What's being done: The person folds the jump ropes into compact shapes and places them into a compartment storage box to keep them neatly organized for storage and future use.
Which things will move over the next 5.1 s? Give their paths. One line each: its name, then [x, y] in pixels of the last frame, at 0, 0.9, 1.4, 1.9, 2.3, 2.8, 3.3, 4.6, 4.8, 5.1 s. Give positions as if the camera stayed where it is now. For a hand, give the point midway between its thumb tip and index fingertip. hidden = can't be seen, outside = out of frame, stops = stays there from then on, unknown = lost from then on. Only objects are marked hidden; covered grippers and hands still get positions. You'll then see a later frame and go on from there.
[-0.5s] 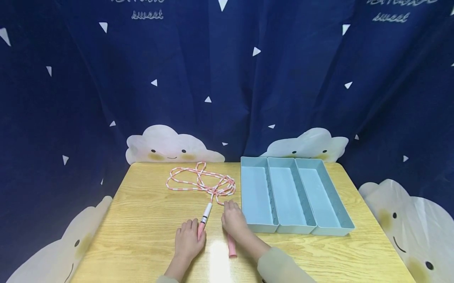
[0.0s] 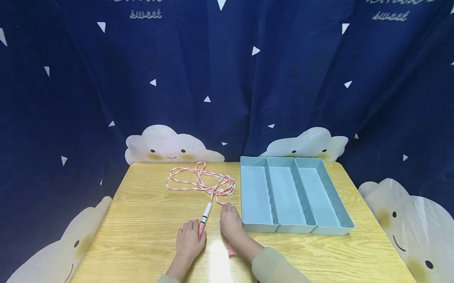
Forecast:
left hand: [204, 226] [204, 229] [203, 230] [202, 230] [201, 228] [202, 223] [205, 219] [211, 219] stops
right hand: [226, 213] [228, 211] [228, 212] [226, 211] [223, 207] [220, 200] [220, 197] stops

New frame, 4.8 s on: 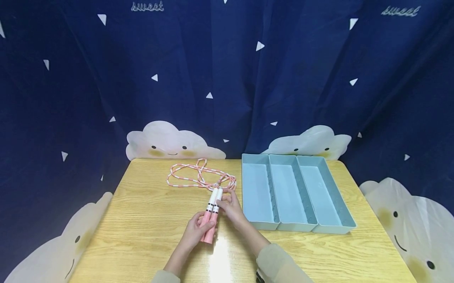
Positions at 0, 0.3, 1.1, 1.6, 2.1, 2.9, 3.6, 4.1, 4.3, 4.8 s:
left hand: [214, 217] [215, 218] [218, 223] [217, 219] [218, 221] [217, 227] [216, 227] [218, 229] [218, 228] [218, 223]
right hand: [221, 195] [222, 193] [222, 191] [221, 189] [220, 190] [220, 192] [230, 187] stops

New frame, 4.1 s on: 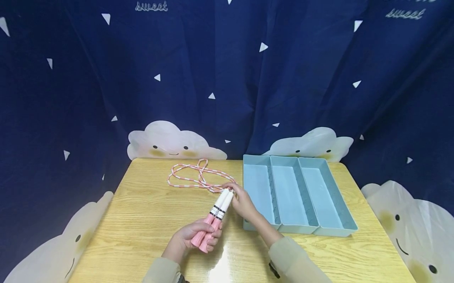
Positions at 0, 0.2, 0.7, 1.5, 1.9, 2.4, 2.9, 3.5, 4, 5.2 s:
pink and white jump rope: [221, 198] [223, 198] [221, 195] [211, 188] [209, 186] [207, 185] [202, 183] stops
left hand: [219, 230] [220, 229] [220, 224] [213, 210] [211, 208] [210, 205] [204, 199] [196, 193] [192, 190] [192, 189]
right hand: [229, 190] [227, 190] [229, 187] [225, 196] [225, 200] [227, 203] [226, 206] [227, 206] [229, 205] [235, 206]

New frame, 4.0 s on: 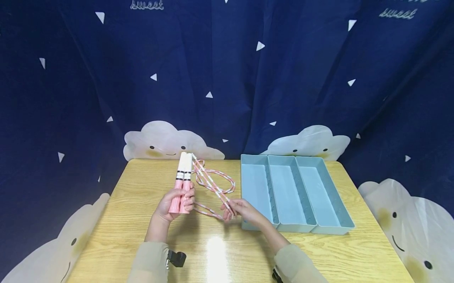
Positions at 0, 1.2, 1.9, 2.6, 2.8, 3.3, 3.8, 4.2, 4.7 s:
pink and white jump rope: [199, 182] [199, 182] [197, 184] [198, 186] [199, 187] [204, 191] [207, 196] [207, 199] [208, 202]
left hand: [191, 191] [190, 190] [193, 193] [199, 199] [201, 201] [205, 206] [208, 213] [209, 214] [215, 217]

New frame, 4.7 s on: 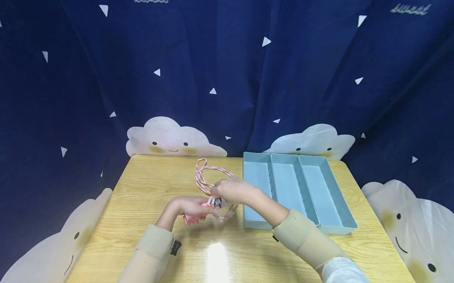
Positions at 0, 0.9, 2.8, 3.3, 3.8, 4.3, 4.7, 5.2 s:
pink and white jump rope: [211, 200] [213, 204] [213, 201] [213, 194] [212, 191] [211, 186] [208, 184] [208, 183]
left hand: [218, 215] [211, 221] [211, 217] [211, 208] [210, 202] [207, 197] [205, 194] [205, 192]

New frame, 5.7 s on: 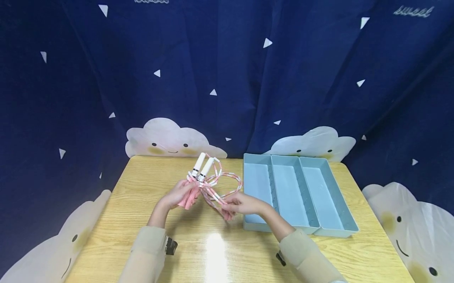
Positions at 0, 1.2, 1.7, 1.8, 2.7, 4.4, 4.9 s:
pink and white jump rope: [204, 182] [206, 190] [210, 195] [210, 197] [217, 207] [216, 208] [214, 204]
left hand: [200, 189] [204, 200] [206, 209] [208, 211] [216, 224] [213, 224] [210, 217]
right hand: [225, 210] [229, 200] [229, 195] [228, 195] [223, 197] [221, 202] unknown

